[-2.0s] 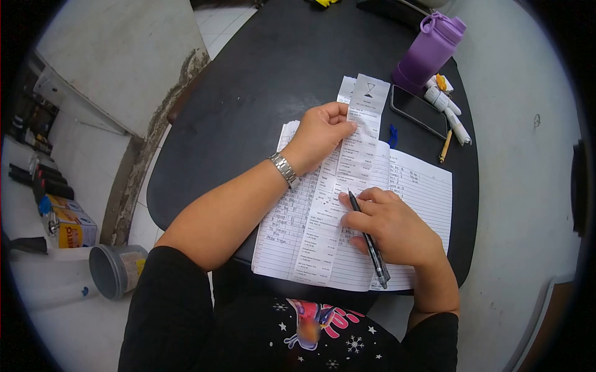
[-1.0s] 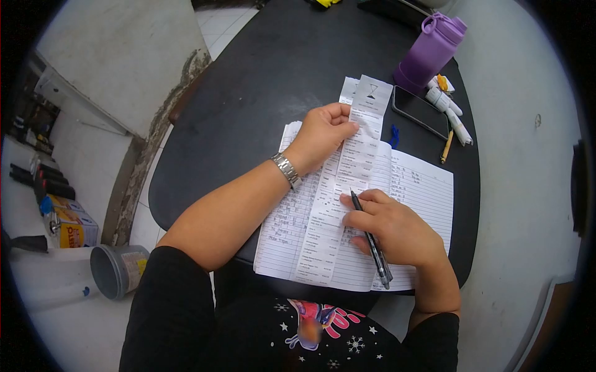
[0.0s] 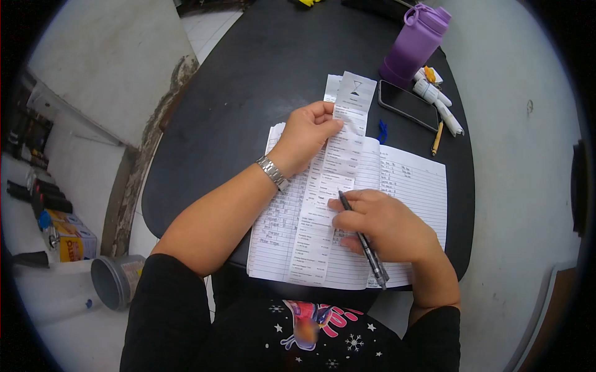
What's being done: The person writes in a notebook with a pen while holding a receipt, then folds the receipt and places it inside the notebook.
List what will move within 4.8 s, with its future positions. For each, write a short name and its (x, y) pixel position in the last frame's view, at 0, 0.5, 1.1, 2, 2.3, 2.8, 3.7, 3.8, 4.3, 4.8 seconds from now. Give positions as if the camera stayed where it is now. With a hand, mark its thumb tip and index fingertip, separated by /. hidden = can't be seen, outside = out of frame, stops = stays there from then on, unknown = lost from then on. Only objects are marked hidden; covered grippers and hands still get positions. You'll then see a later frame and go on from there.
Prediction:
black pen: (363, 239) (394, 178) (389, 187) stops
short paper receipt: (344, 145) (345, 146) (345, 147) (372, 163) (349, 252) (354, 261) (353, 177) (348, 169) (345, 175) (329, 174)
long receipt strip: (314, 208) (314, 208) (314, 208) (314, 208) (314, 208) (314, 208) (321, 194) (318, 194) (324, 200) (321, 209)
left hand: (343, 123)/(344, 113) (342, 123)/(344, 114) (344, 125)/(346, 115) (347, 122)/(358, 129) (345, 121)/(354, 128) (334, 99)/(327, 86) (324, 99)/(327, 96) (323, 101)/(325, 98) (335, 109)/(336, 103) (337, 113)/(329, 87)
right hand: (351, 236)/(344, 225) (398, 170)/(389, 159) (394, 158)/(384, 139) (394, 150)/(390, 133) (352, 221)/(341, 218) (338, 239)/(329, 230) (360, 139)/(360, 123) (361, 135)/(363, 120) (357, 145)/(362, 129) (351, 148)/(357, 130)

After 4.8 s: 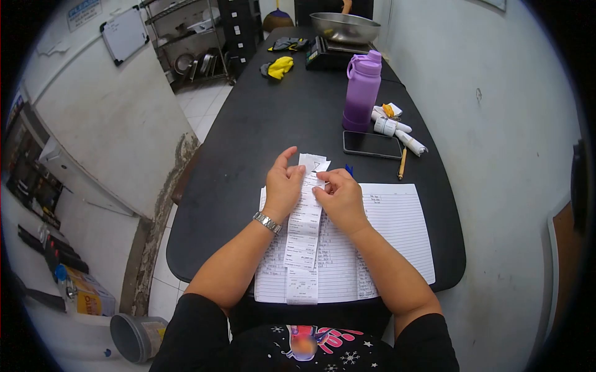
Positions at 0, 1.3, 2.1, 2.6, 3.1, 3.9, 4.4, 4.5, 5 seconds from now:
short paper receipt: (306, 214) (320, 215) (313, 223) (314, 218) (322, 221) (319, 210) (316, 212) (315, 213) (317, 219)
long receipt strip: (304, 240) (314, 240) (308, 242) (308, 238) (318, 239) (314, 234) (312, 236) (310, 237) (312, 243)
left hand: (303, 168)/(295, 150) (319, 181)/(323, 177) (309, 173)/(314, 166) (303, 164)/(304, 154) (313, 170)/(319, 165) (316, 174)/(323, 178) (308, 169)/(318, 169) (305, 169)/(316, 168) (309, 175)/(313, 167)
right hand: (316, 191)/(319, 177) (339, 172)/(339, 169) (332, 192)/(327, 186) (321, 181)/(331, 170) (332, 176)/(334, 178) (333, 173)/(336, 179) (332, 181)/(332, 177) stops

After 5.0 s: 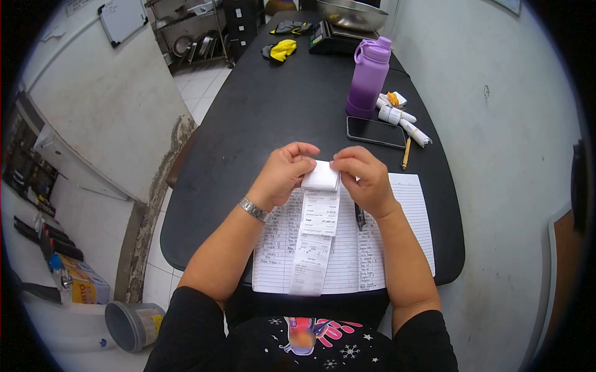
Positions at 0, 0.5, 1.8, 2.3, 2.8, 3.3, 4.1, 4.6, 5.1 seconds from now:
short paper receipt: (320, 206) (321, 187) (325, 185) hidden hidden hidden hidden hidden hidden
long receipt strip: (316, 232) (316, 225) (319, 227) (317, 228) (318, 218) (318, 225) (323, 219) (322, 225) (316, 224)
left hand: (314, 160)/(317, 152) (310, 160)/(317, 144) (312, 155)/(317, 152) (318, 162)/(325, 146) (313, 147)/(318, 147) (313, 158)/(313, 142) (321, 157)/(322, 152) (310, 156)/(315, 151) (309, 157)/(311, 139)
right hand: (339, 172)/(335, 163) (336, 161)/(341, 142) (344, 170)/(342, 166) (331, 164)/(335, 140) (337, 166)/(337, 162) (342, 165)/(338, 155) (335, 166)/(335, 163) (347, 157)/(345, 138) (325, 175)/(324, 166)

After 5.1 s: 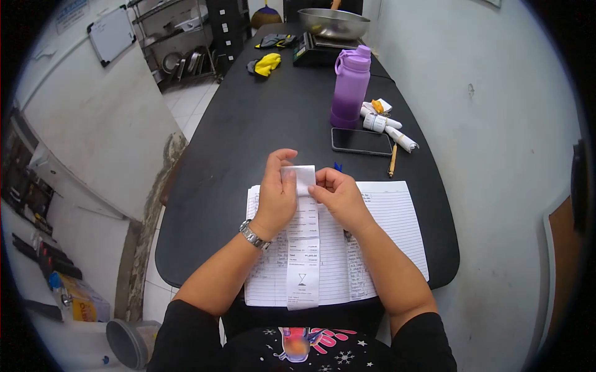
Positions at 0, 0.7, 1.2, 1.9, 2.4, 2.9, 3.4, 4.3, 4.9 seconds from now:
left hand: (291, 173)/(293, 155) (296, 177)/(291, 155) (297, 171)/(296, 156) (300, 172)/(299, 160) (297, 172)/(299, 165) (301, 173)/(304, 171) (292, 162)/(307, 172) (291, 175)/(293, 156) (292, 168)/(300, 163)
right hand: (309, 189)/(307, 180) (329, 170)/(325, 152) (307, 190)/(308, 191) (323, 170)/(323, 148) (314, 177)/(315, 165) (318, 179)/(319, 178) (326, 184)/(325, 175) (314, 179)/(317, 157) (330, 185)/(319, 181)

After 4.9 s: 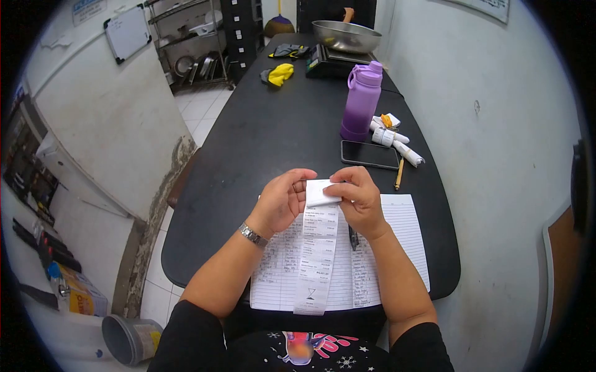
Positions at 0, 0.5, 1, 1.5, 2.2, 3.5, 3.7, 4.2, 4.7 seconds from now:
left hand: (305, 177)/(313, 173) (308, 185)/(309, 166) (302, 170)/(316, 178) (307, 183)/(311, 174) (311, 182)/(312, 176) (296, 167)/(311, 176) (308, 178)/(316, 180) stops
right hand: (340, 196)/(330, 191) (320, 191)/(328, 168) (340, 191)/(336, 188) (320, 191)/(332, 164) (334, 195)/(331, 192) (334, 194)/(332, 191) (336, 193)/(333, 191) (334, 185)/(336, 164) (321, 195)/(321, 194)

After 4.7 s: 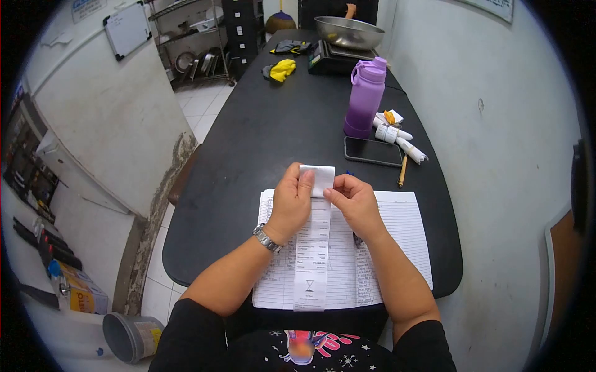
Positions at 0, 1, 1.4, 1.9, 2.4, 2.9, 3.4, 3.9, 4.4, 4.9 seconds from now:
long receipt strip: (313, 239) (310, 242) (320, 240) (314, 241) (320, 237) (314, 240) (320, 243) (315, 245) (321, 239) (323, 246)
left hand: (311, 171)/(313, 180) (310, 178)/(312, 162) (315, 171)/(324, 182) (315, 179)/(317, 165) (312, 170)/(317, 173) (309, 176)/(310, 163) (302, 163)/(318, 173) (314, 182)/(322, 171) (306, 164)/(316, 166) (315, 184)/(311, 169)
right hand: (325, 192)/(325, 191) (323, 189)/(322, 179) (339, 185)/(340, 181) (328, 190)/(335, 160) (335, 187)/(333, 182) (324, 192)/(334, 162) (342, 185)/(341, 181) (325, 190)/(329, 165) (333, 189)/(334, 185) (340, 187)/(335, 176)

